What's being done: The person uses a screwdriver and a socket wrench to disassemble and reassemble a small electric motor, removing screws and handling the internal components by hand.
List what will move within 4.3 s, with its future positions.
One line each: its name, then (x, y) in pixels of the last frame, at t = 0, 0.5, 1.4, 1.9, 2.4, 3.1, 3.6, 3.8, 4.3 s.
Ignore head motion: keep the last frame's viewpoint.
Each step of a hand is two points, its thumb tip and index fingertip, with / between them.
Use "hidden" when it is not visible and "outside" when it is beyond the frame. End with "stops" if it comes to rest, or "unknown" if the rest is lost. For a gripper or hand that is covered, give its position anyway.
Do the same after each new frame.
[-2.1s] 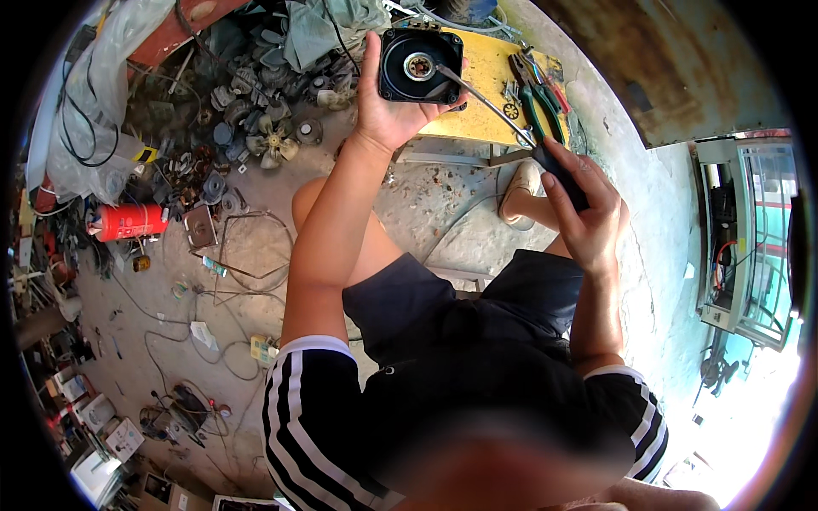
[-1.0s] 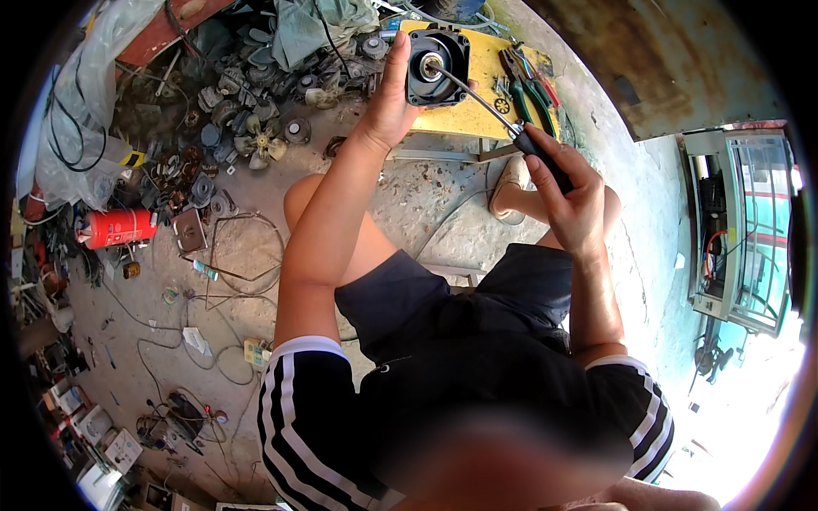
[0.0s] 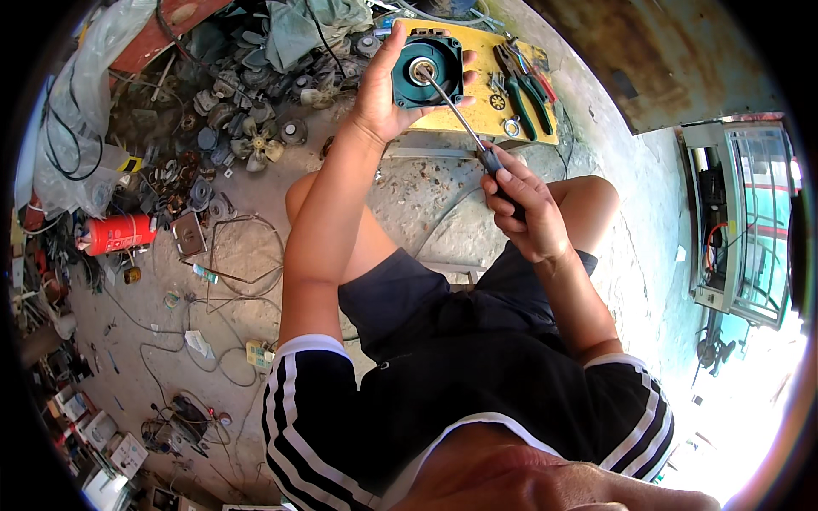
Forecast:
black-handled screwdriver: (482, 148) (484, 151) (474, 154) (486, 156) (484, 156) (483, 154) (481, 144) (473, 131) (506, 118)
black square motor end cap: (427, 70) (439, 73) (444, 76) (450, 80) (450, 83) (443, 80) (442, 85) (447, 92) (426, 76)
left hand: (389, 24)/(454, 39) (401, 26)/(462, 41) (416, 32)/(462, 51) (426, 39)/(469, 56) (427, 41)/(467, 62) (418, 40)/(456, 53) (410, 43)/(467, 65) (420, 48)/(463, 65) (387, 37)/(434, 52)
right hand: (503, 170)/(482, 144) (502, 173)/(484, 147) (491, 163)/(463, 158) (503, 167)/(473, 160) (485, 170)/(474, 174) (489, 160)/(472, 165) (493, 143)/(461, 152) (480, 121)/(452, 133) (517, 127)/(504, 135)

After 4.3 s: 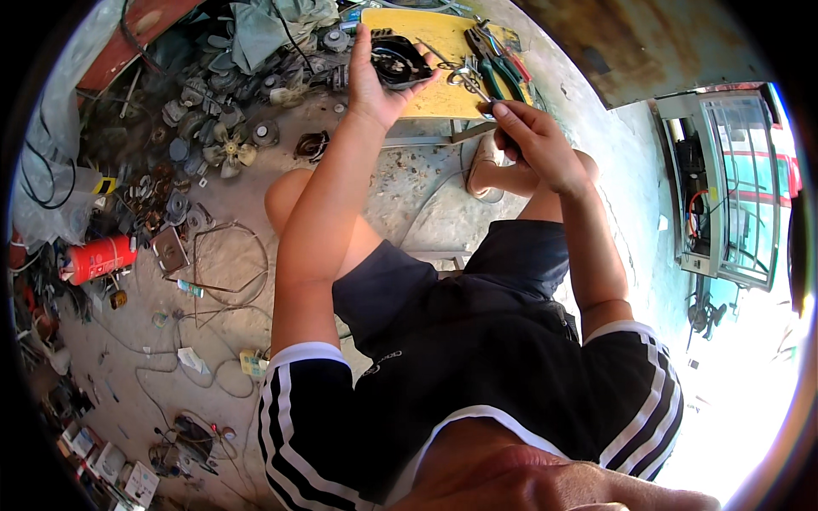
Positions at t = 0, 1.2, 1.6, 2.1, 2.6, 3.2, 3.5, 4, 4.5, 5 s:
black-handled screwdriver: (483, 100) (536, 58) (534, 60) (504, 135) (511, 143) (501, 144) (505, 145) (505, 148) (500, 150) (499, 145)
black square motor end cap: (399, 63) (395, 62) (395, 64) (408, 92) (411, 99) (415, 101) (420, 98) (428, 103) (423, 101) (424, 94)
left hand: (356, 26)/(405, 38) (357, 27)/(398, 36) (341, 29)/(408, 38) (369, 45)/(416, 52) (376, 48)/(421, 69) (379, 51)/(412, 64) (387, 48)/(428, 66) (397, 51)/(436, 69) (387, 51)/(431, 69) (380, 51)/(429, 58)
right hand: (496, 107)/(482, 117) (536, 65)/(541, 55) (544, 78)/(534, 59) (522, 162)/(516, 130) (527, 165)/(523, 141) (518, 165)/(513, 141) (526, 171)/(519, 143) (522, 170)/(518, 149) (519, 172)/(514, 148) (517, 164)/(513, 146)

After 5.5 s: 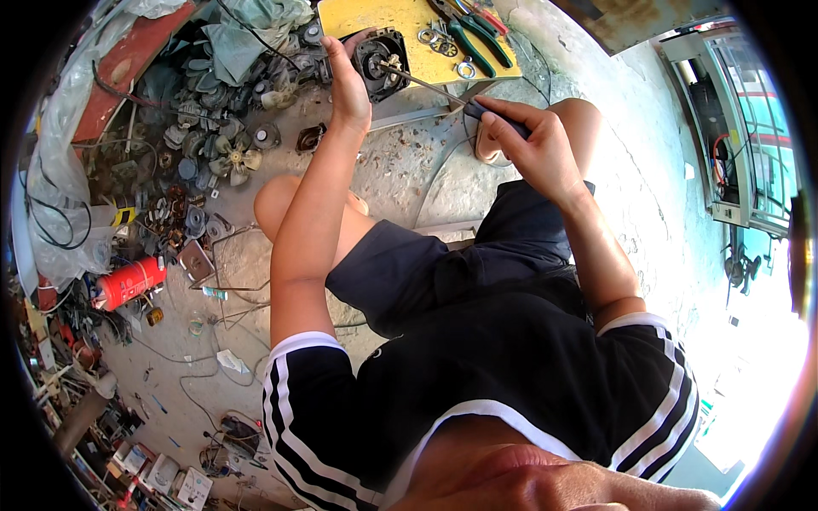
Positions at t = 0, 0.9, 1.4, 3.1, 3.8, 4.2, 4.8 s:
black-handled screwdriver: (467, 105) (482, 99) (494, 118) (493, 143) (488, 160) (490, 162) (484, 166)
black square motor end cap: (380, 65) (383, 69) (417, 84) (449, 113) (373, 52) (381, 36) (352, 46)
left hand: (321, 40)/(371, 26) (329, 34)/(385, 29) (391, 46)/(420, 45) (465, 130)/(456, 89) (378, 52)/(349, 27) (384, 54)/(340, 19) (353, 59)/(309, 15)
right hand: (486, 120)/(480, 105) (509, 120)/(492, 98) (518, 137)/(506, 116) (504, 147)/(505, 134) (503, 164)/(501, 151) stops

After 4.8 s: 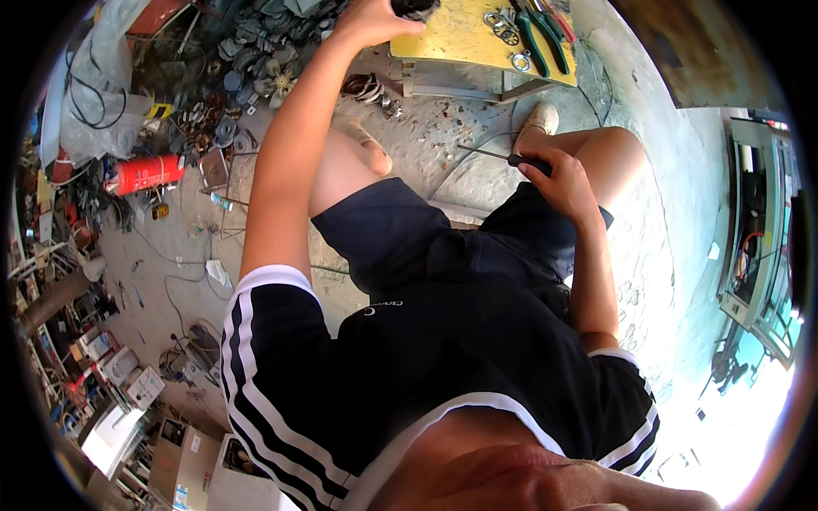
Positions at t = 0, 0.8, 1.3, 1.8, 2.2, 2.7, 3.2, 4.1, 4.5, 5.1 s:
black-handled screwdriver: (510, 158) (486, 141) (478, 134) (472, 139) (547, 90) (593, 75) (547, 27) stops
black square motor end cap: (414, 6) (357, 117) (367, 117) (358, 113) (358, 113) hidden hidden hidden hidden hidden
black motor cover with round hub: (414, 15) (357, 120) (367, 121) (358, 118) (358, 118) hidden hidden hidden hidden hidden
bunch of metal rings and screws: (500, 24) (500, 24) (500, 24) (500, 24) (500, 24) (500, 24) (510, 30) (510, 48) (516, 48) (516, 51)
left hand: (413, 19)/outside (376, 131)/(339, 128) (387, 134)/(366, 141) (372, 107)/(357, 100) outside (520, 65)/(499, 6) (512, 47)/(504, 6) (514, 45)/(513, 12) (506, 40)/(506, 20) (507, 34)/(522, 34)
right hand: (525, 166)/(529, 154) (507, 155)/(510, 147) (498, 152)/(500, 142) (495, 152)/(489, 140) (565, 117)/(557, 103) (598, 97)/(604, 84) (547, 43)/(556, 26) (506, 63)/(522, 49) stops

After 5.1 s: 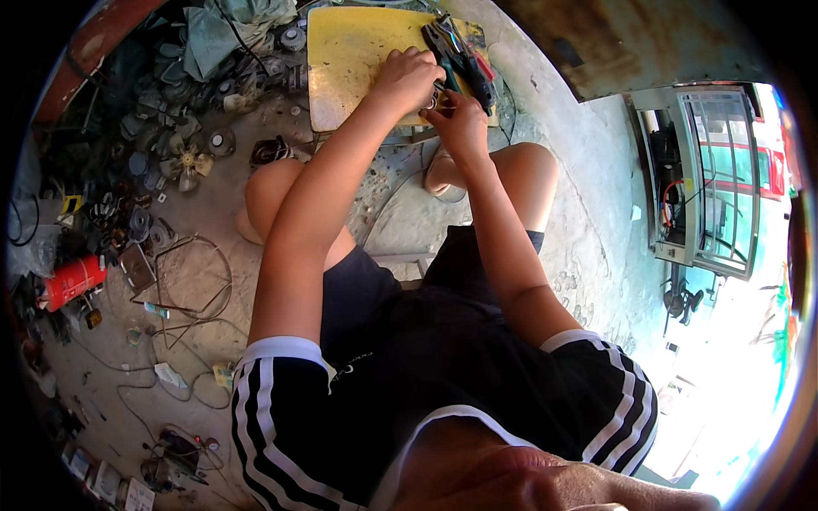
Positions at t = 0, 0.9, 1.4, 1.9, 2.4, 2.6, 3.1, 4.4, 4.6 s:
bunch of metal rings and screws: (435, 98) hidden hidden (413, 91) (414, 84) (413, 80) (410, 75) (381, 54) (380, 56)
left hand: (423, 81)/(437, 77) (428, 87)/(441, 85) (432, 92)/(441, 93) (393, 64)/(401, 52) (396, 95)/(406, 68) (396, 90)/(404, 65) (396, 83)/(402, 67) (364, 42)/(389, 36) (363, 42)/(389, 37)
right hand: (422, 115)/(442, 96) (423, 120)/(439, 105) (423, 122)/(442, 111) (420, 116)/(438, 94) (410, 103)/(425, 78) (406, 98)/(420, 74) (407, 91)/(414, 70) (440, 55)/(434, 51) (440, 82)/(434, 80)

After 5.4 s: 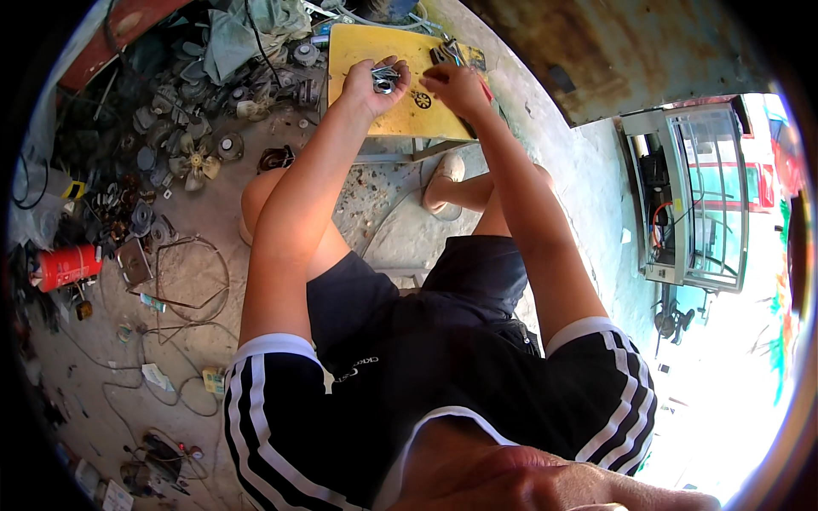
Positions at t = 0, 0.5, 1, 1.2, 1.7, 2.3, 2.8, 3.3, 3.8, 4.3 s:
bunch of metal rings and screws: (383, 79) (383, 79) (383, 80) (384, 82) (360, 66) (366, 71) (303, 82) hidden hidden hidden
spoked metal spring washer: (422, 100) (422, 100) (422, 100) (422, 100) (423, 99) (384, 61) hidden hidden hidden hidden
left hand: (367, 63)/(394, 59) (365, 60)/(392, 58) (368, 58)/(392, 60) (366, 64)/(390, 59) (340, 50)/(364, 45) (339, 54)/(371, 49) (283, 57)/(298, 66) unknown
right hand: (418, 84)/(423, 78) (413, 100)/(415, 93) (411, 74)/(416, 72) (406, 74)/(417, 73) (418, 105)/(429, 94) (391, 61)/(403, 51) (483, 86)/(487, 75) (542, 132)/(547, 126) (539, 123)/(539, 117) (539, 122)/(539, 116)

